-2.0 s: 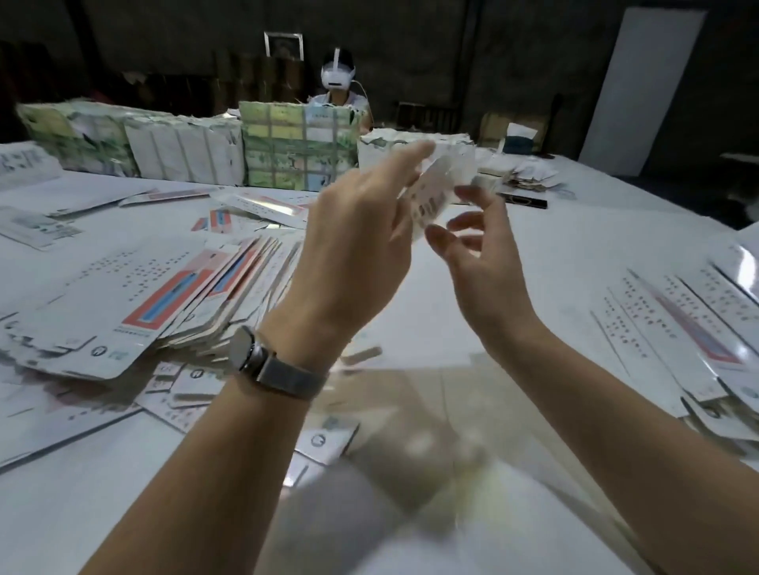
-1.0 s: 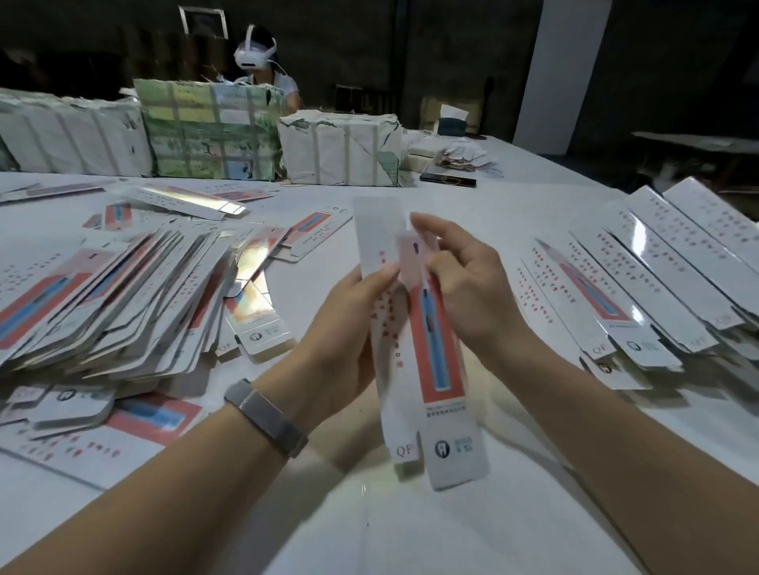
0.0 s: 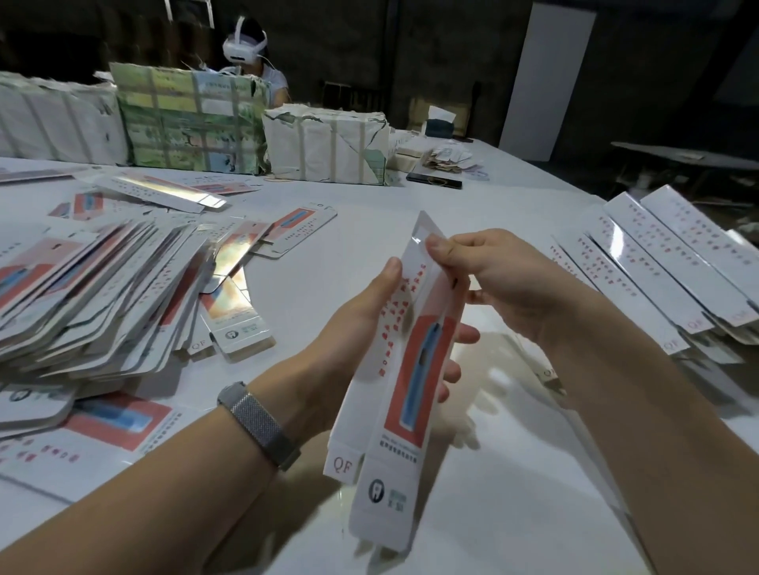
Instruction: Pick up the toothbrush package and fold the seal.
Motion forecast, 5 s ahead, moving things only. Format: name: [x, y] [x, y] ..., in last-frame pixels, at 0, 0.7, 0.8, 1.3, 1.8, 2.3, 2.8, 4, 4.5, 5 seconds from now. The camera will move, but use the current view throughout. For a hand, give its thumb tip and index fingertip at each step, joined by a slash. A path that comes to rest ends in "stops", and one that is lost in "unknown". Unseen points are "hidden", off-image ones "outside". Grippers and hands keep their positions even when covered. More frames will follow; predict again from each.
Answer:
white and red toothbrush box: [403, 373] [401, 370] [424, 379] [424, 379] [386, 360] [377, 373] [373, 381] [415, 332] [588, 295] [569, 293]
left hand: [402, 260]/[453, 322] [430, 261]/[439, 282] [460, 310]/[433, 262] [455, 296]/[414, 211] [406, 278]/[388, 228] [414, 292]/[382, 211] [419, 305]/[395, 208] [355, 230]/[355, 212] [373, 253]/[393, 238] [232, 275]/[207, 229]
right hand: [421, 233]/[419, 275] [413, 225]/[429, 271] [413, 229]/[433, 266] [441, 209]/[440, 211] [404, 239]/[391, 237] [426, 221]/[420, 246] [422, 230]/[416, 241] [361, 297]/[359, 238] [566, 255]/[565, 261] [363, 280]/[351, 276]

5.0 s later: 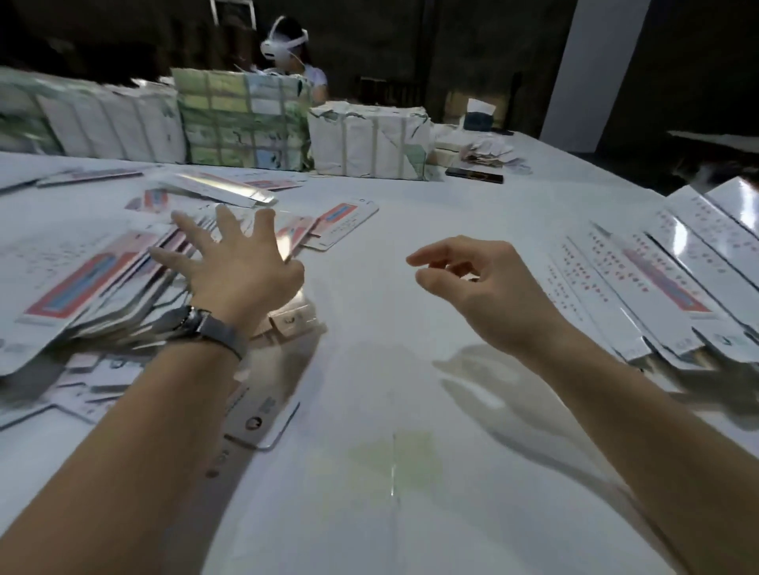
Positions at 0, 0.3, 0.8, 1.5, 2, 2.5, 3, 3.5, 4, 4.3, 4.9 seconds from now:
white and red toothbrush box: hidden [216, 267] [148, 263] [386, 302] [451, 340] [413, 341] [429, 362] [420, 353] [441, 350] [448, 358] [441, 369]
left hand: [287, 265]/[264, 222] [261, 250]/[220, 229] [248, 245]/[230, 214] [405, 221]/[425, 214] [456, 264]/[406, 195] [410, 227]/[458, 258] [446, 250]/[488, 287] [410, 232]/[447, 274] [445, 242]/[418, 202] [431, 246]/[432, 226] [444, 255]/[424, 211]
right hand: [415, 271]/[403, 266] [331, 253]/[311, 252] [339, 266]/[320, 264] [417, 237]/[430, 179] [449, 237]/[460, 186] [435, 234]/[428, 228] [455, 221]/[451, 255] [453, 229]/[429, 226] [446, 230]/[456, 190] [443, 224]/[445, 230] [455, 233]/[464, 225]

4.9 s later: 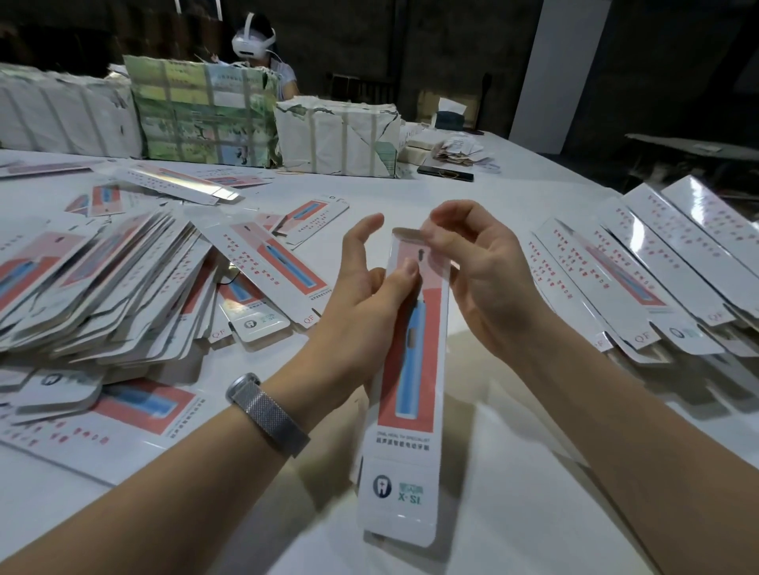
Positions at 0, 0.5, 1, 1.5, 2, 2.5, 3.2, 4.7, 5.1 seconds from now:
white and red toothbrush box: [407, 373] [410, 382] [398, 384] [408, 332] [608, 239] [610, 272] [619, 259] stops
white and red toothbrush box: [268, 261] [268, 261] [268, 261] [268, 261] [268, 261] [270, 258] [411, 241] [405, 339] [395, 329]
left hand: [411, 254]/[389, 209] [420, 261]/[414, 211] [412, 258]/[416, 228] [387, 232]/[373, 204] [397, 246]/[410, 204] [354, 316]/[328, 263] [344, 258]/[360, 215] [407, 230]/[462, 288] [369, 216]/[459, 275]
right hand: [422, 231]/[430, 223] [428, 230]/[425, 239] [445, 215]/[427, 241] [430, 193]/[403, 192] [572, 218]/[590, 185] [551, 219]/[548, 193] [404, 257]/[413, 227] [426, 203]/[437, 206] [422, 228]/[427, 192]

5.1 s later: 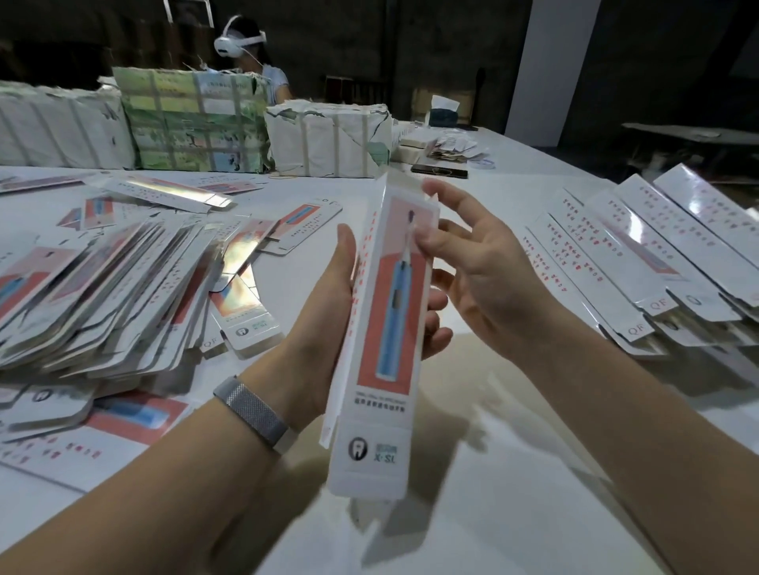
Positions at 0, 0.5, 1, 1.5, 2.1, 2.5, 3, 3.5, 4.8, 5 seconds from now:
white and red toothbrush box: [382, 332] [385, 345] [415, 364] [407, 387] [397, 391] [390, 389] [427, 303] [673, 231] [611, 254] [611, 254]
white and red toothbrush box: hidden hidden hidden hidden hidden hidden hidden hidden [267, 197] [360, 281]
left hand: [354, 218]/[447, 275] [374, 229]/[382, 199] [380, 245]/[389, 220] [397, 257]/[404, 221] [403, 265]/[417, 217] [384, 259]/[398, 231] [373, 230]/[352, 210] [402, 255]/[408, 219] [243, 212]/[256, 152] [341, 256]/[357, 206]
right hand: [408, 228]/[413, 191] [405, 230]/[403, 205] [415, 236]/[419, 192] [422, 228]/[421, 239] [436, 227]/[438, 243] [435, 216]/[414, 242] [381, 278]/[385, 194] [626, 209]/[616, 204] [321, 227]/[298, 218] [381, 202]/[386, 167]

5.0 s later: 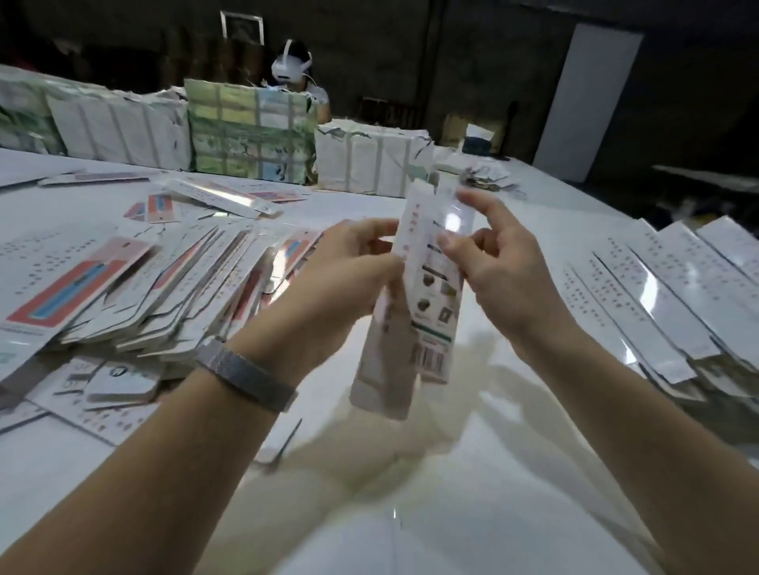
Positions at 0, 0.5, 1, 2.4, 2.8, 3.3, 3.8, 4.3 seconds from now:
white and red toothbrush box: [413, 296] [449, 318] [468, 334] [466, 337] [460, 366] [462, 391] [458, 393] [478, 401]
left hand: [399, 272]/[416, 227] [428, 306]/[463, 249] [465, 307]/[429, 238] [412, 232]/[444, 254] [427, 252]/[428, 236] [462, 279]/[454, 235] [467, 285]/[465, 227] [467, 281]/[475, 254]
right hand: [441, 227]/[449, 195] [448, 265]/[471, 193] [465, 257]/[492, 190] [474, 247]/[463, 217] [457, 262]/[444, 245] [479, 240]/[474, 262] [482, 247]/[478, 264] [490, 252]/[486, 268]

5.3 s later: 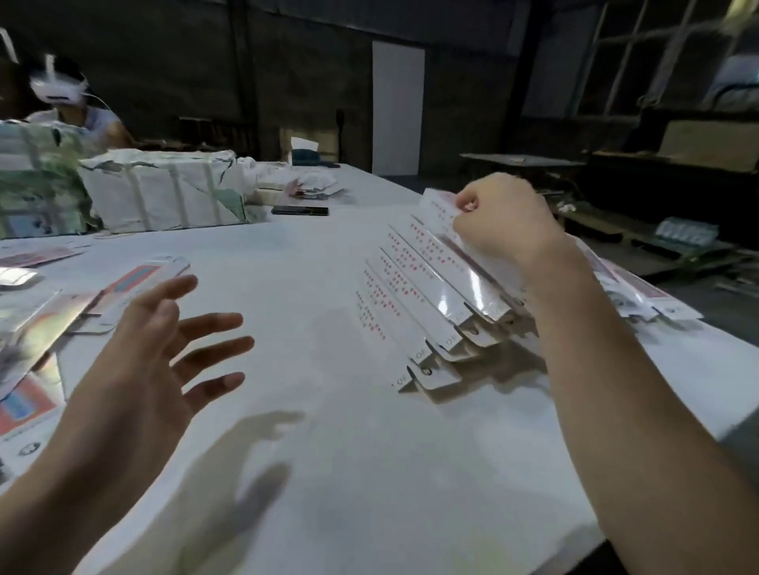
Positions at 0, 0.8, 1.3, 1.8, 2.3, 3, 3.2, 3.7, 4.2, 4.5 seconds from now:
white and red toothbrush box: [480, 243] [335, 306] stops
white and red toothbrush box: hidden hidden outside [15, 352] [173, 385] [206, 409] [201, 408] [220, 404] [222, 414] [212, 423]
left hand: [164, 300]/[198, 279] [14, 341]/outside outside [53, 327]/[61, 261] [160, 346]/[185, 273] [185, 310]/[253, 318] [189, 307]/[261, 337] [164, 306]/[159, 264] [182, 312]/[183, 261] [181, 310]/[169, 259]
right hand: [460, 211]/[451, 209] [108, 384]/[94, 399] [89, 421]/[60, 442] [105, 366]/[90, 352] [202, 295]/[198, 231] [221, 263]/[263, 289] [230, 265]/[267, 288] [210, 284]/[206, 253] [224, 289]/[215, 259] [227, 297]/[226, 241]

